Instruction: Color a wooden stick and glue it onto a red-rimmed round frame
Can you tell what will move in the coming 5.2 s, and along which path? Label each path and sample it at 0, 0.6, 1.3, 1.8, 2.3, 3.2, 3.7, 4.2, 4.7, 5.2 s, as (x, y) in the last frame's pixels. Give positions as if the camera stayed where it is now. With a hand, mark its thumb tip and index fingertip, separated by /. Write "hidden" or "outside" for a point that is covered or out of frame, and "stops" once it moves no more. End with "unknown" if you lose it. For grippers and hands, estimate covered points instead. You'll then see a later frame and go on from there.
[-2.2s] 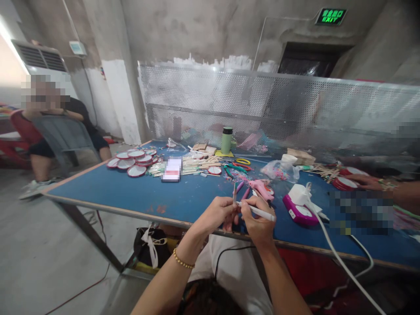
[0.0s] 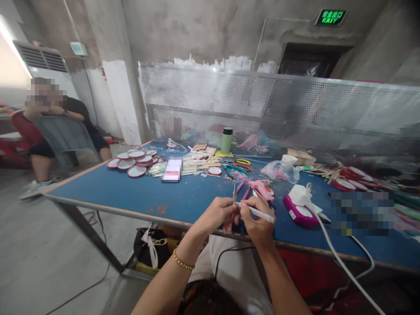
white marker: (257, 213) (256, 213) (256, 212) (256, 212) (257, 212) (258, 213) (266, 210) (303, 211) (279, 206) (256, 204)
left hand: (244, 204)/(238, 217) (244, 204)/(238, 217) (243, 205)/(238, 218) (243, 205)/(238, 219) (243, 205)/(238, 218) (244, 205)/(239, 218) (243, 206)/(243, 214) (240, 206)/(240, 210) stops
right hand: (244, 201)/(241, 209) (243, 201)/(241, 208) (243, 201)/(240, 208) (243, 200)/(241, 207) (243, 200)/(241, 207) (245, 200)/(242, 207) (249, 198)/(246, 199) (281, 193)/(280, 195) (261, 196)/(257, 196) (262, 200)/(249, 197)

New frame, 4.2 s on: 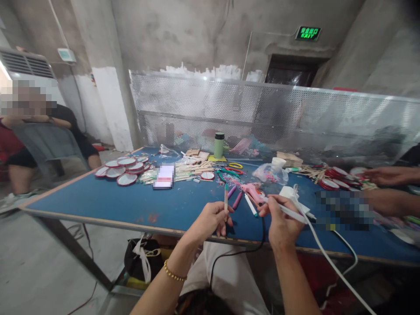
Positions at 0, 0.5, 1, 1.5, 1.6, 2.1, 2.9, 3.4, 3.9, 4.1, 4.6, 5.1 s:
white marker: (289, 212) (267, 208) (248, 207) stops
light purple marker: (232, 192) (232, 192) (232, 192) (232, 192) (232, 192) (232, 192) (232, 192) (232, 192) (232, 192) (232, 192) (230, 191) (234, 180)
right hand: (270, 196)/(270, 197) (252, 199)/(249, 199) (254, 203)/(242, 201) (253, 189)/(251, 187) (252, 187)/(251, 188) (245, 193)/(244, 196) (246, 186)/(246, 189) (244, 188)/(244, 192) (235, 183)/(236, 188) (234, 184)/(235, 189) (234, 184)/(235, 188) (236, 180)/(235, 180)

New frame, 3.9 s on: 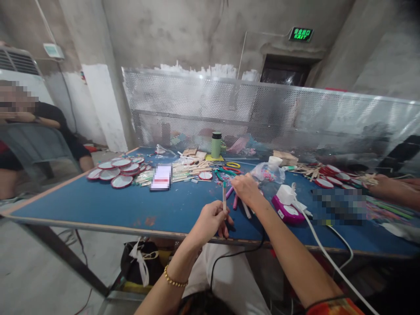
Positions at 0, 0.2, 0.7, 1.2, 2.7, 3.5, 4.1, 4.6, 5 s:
light purple marker: (229, 192) (229, 192) (229, 191) (233, 181) (248, 212) stops
right hand: (233, 182)/(233, 188) (232, 184)/(232, 188) (232, 183)/(233, 188) (234, 180)/(233, 180) (236, 204)/(233, 205) stops

